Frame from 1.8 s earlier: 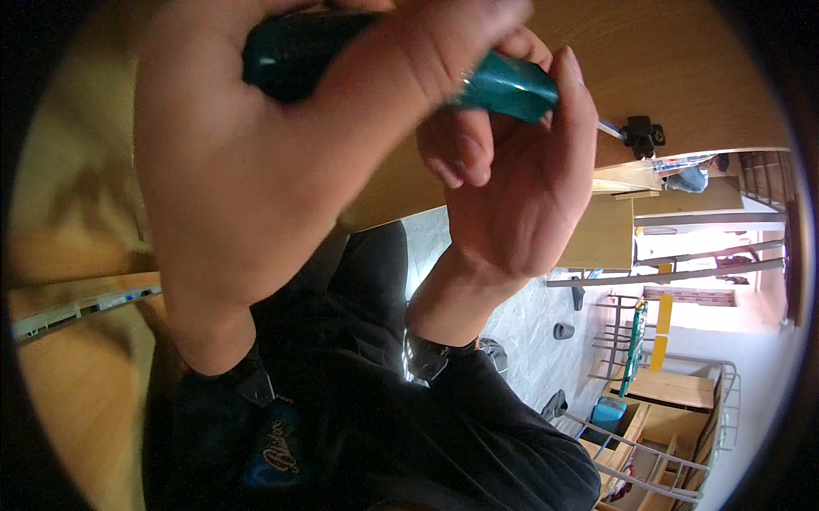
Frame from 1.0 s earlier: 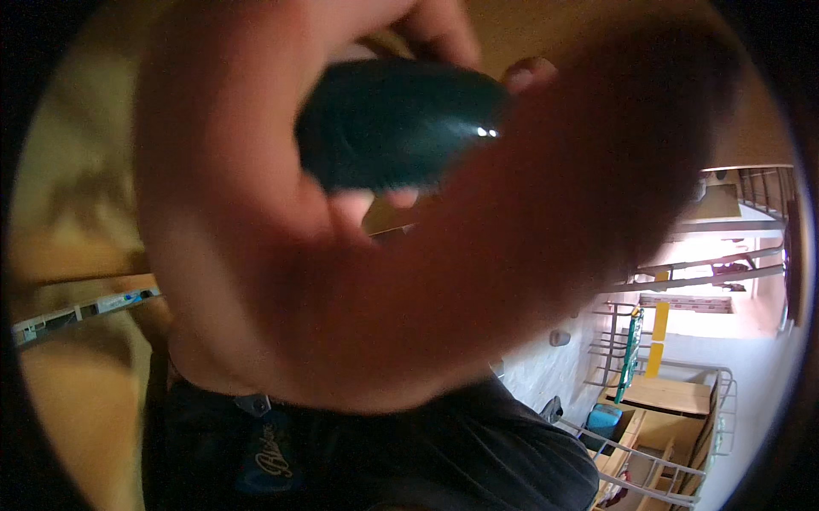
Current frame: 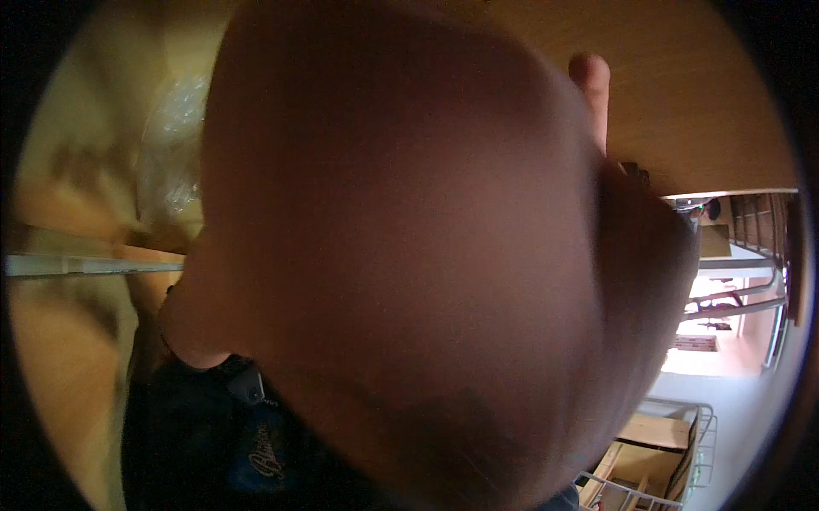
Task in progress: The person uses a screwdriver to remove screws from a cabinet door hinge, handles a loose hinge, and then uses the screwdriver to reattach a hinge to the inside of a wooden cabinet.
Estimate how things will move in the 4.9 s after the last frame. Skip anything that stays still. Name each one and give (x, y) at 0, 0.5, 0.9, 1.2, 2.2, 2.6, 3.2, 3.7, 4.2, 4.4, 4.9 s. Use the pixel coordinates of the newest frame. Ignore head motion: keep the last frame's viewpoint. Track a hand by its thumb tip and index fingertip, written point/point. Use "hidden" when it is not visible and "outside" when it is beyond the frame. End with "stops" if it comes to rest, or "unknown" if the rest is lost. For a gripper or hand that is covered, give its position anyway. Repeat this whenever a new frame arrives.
green-handled screwdriver: (493, 112) (491, 81) (475, 141) (479, 139) (358, 155) (294, 364) (564, 381) (566, 172) (551, 172) (570, 190) (622, 211)
small metal hinge: hidden hidden hidden hidden hidden (614, 158) (614, 158) (614, 158) (605, 159) (618, 177) (668, 192)
left hand: (571, 160)/(561, 123) (538, 117)/(512, 89) (501, 145)/(476, 109) (479, 114)/(431, 103) (300, 105)/(301, 146) (270, 373)/(274, 402) (477, 397)/(448, 397) (488, 348)/(450, 355) (581, 347)/(561, 350) (587, 292)/(568, 299) (553, 179)/(547, 168)
right hand: (603, 126)/(560, 51) (615, 117)/(559, 111) (579, 122)/(538, 105) (514, 106)/(496, 108) (424, 127)/(398, 118) (263, 332)/(254, 331) (561, 377)/(545, 365) (566, 180)/(559, 172) (554, 179)/(546, 175) (570, 196)/(559, 194) (622, 211)/(611, 210)

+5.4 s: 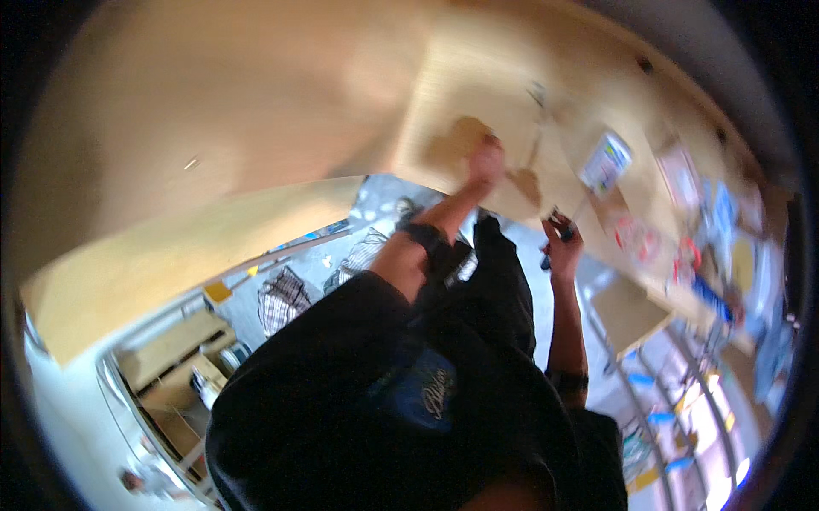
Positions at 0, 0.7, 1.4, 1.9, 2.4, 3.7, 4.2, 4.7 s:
green-handled screwdriver: (564, 231) (454, 282) (360, 360) (330, 371) (337, 373) (328, 385) (320, 352) (331, 300)
small metal hinge: (554, 216) hidden hidden (297, 394) (296, 394) (293, 405) (293, 363) (297, 296)
left hand: (527, 162)/(519, 163) (417, 275)/(417, 263) (343, 365)/(350, 362) (298, 373)/(302, 376) (298, 374)/(300, 375) (297, 389)/(301, 387) (295, 350)/(302, 347) (303, 291)/(311, 291)
right hand: (561, 237)/(568, 233) (427, 263)/(426, 265) (347, 362)/(359, 364) (329, 374)/(345, 375) (336, 376)/(348, 373) (325, 390)/(338, 384) (319, 357)/(332, 346) (323, 302)/(329, 302)

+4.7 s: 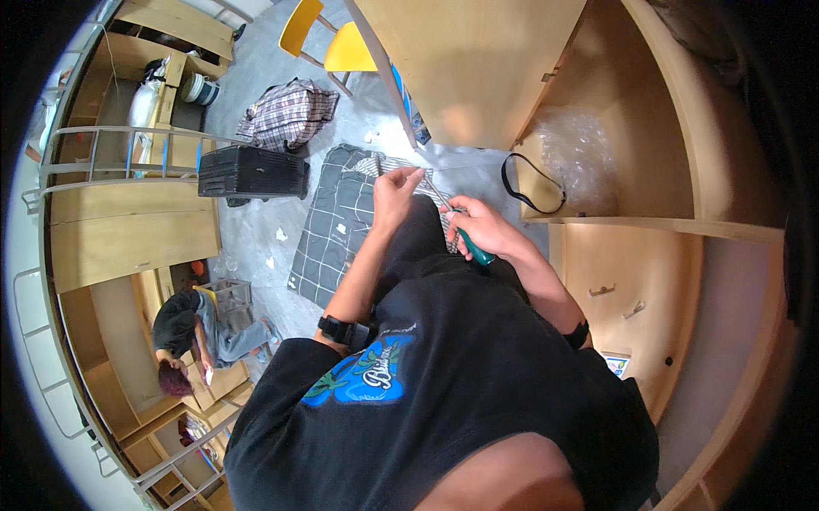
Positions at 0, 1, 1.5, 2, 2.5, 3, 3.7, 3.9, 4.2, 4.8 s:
green-handled screwdriver: (456, 220) (426, 126) (427, 117) (428, 116) (428, 114) (424, 111) (418, 116) (412, 114) (410, 112) (416, 109)
small metal hinge: (424, 172) (417, 93) (421, 83) (421, 82) (421, 82) (414, 78) stops
left hand: (420, 170)/(417, 175) (422, 105)/(421, 100) (424, 92)/(424, 85) (424, 91)/(425, 83) (424, 87)/(424, 85) (423, 91)/(431, 102) (423, 96)/(430, 104) (419, 93)/(424, 100) (417, 90)/(420, 97) (420, 84)/(424, 93)
right hand: (451, 214)/(446, 215) (423, 127)/(427, 123) (421, 119)/(429, 114) (420, 118)/(428, 114) (420, 117)/(430, 113) (428, 105)/(417, 106) (418, 125)/(417, 127) (405, 125)/(408, 127) (406, 125)/(403, 126) (421, 122)/(418, 128)

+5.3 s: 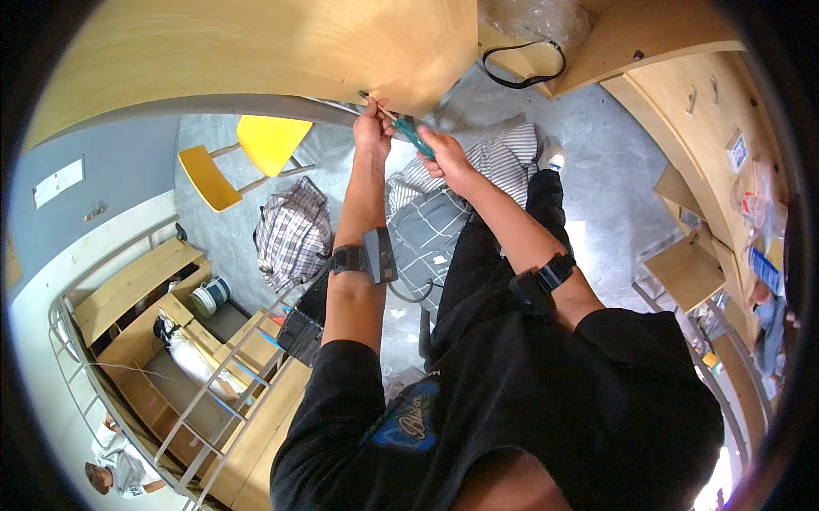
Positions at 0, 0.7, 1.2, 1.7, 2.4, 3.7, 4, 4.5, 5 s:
green-handled screwdriver: (398, 123) (411, 113) (419, 110) (485, 131) (511, 201) (494, 163) (482, 162) stops
small screw: hidden hidden hidden hidden (429, 194) (448, 138) (434, 132) (424, 127) (431, 128)
left hand: (372, 95)/(388, 99) (382, 125)/(384, 116) (355, 195)/(355, 176) (383, 209)/(384, 192) (398, 192)/(402, 167) (437, 131)/(446, 123) (427, 134)/(436, 127) (421, 130)/(426, 121) (426, 130)/(432, 120)
right hand: (423, 135)/(416, 142) (429, 123)/(432, 125) (442, 111)/(438, 123) (502, 143)/(499, 148) (543, 210)/(535, 202) (515, 174)/(509, 181) (503, 174)/(499, 175) (497, 169)/(493, 168) (501, 170)/(497, 167)

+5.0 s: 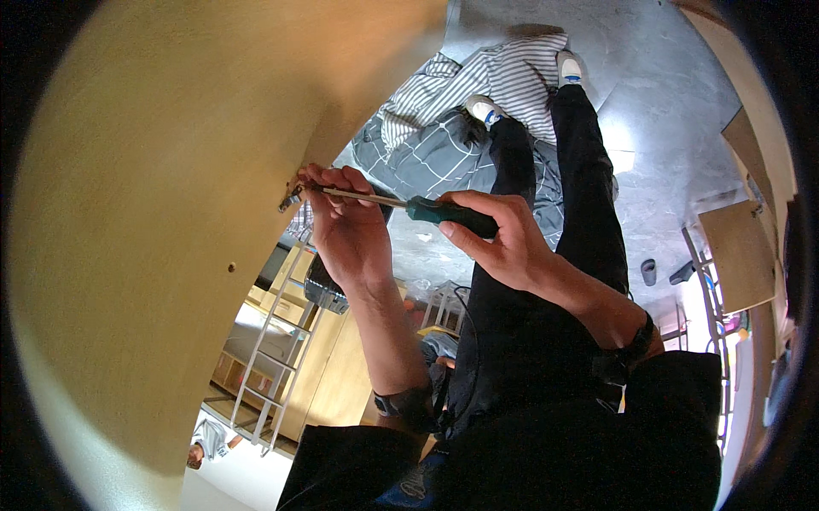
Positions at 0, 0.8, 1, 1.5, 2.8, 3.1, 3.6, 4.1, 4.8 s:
green-handled screwdriver: (408, 206) (413, 214) (411, 217) (409, 213) (406, 213) (406, 212) (365, 204) (284, 196) (285, 195)
small screw: (308, 188) (308, 196) (311, 199) (309, 191) (304, 188) (303, 186) (280, 182) (222, 165) (209, 165)
left hand: (302, 195)/(306, 172) (308, 204)/(309, 175) (308, 207)/(312, 178) (304, 204)/(313, 174) (302, 200)/(311, 181) (299, 200)/(312, 178) (283, 192)/(293, 176) (227, 172)/(237, 159) (242, 173)/(252, 155)
right hand: (449, 228)/(449, 207) (453, 236)/(452, 214) (450, 237)/(449, 215) (448, 234)/(447, 214) (445, 231)/(441, 208) (446, 232)/(442, 204) (414, 240)/(409, 189) (318, 244)/(316, 202) (321, 213)/(333, 193)

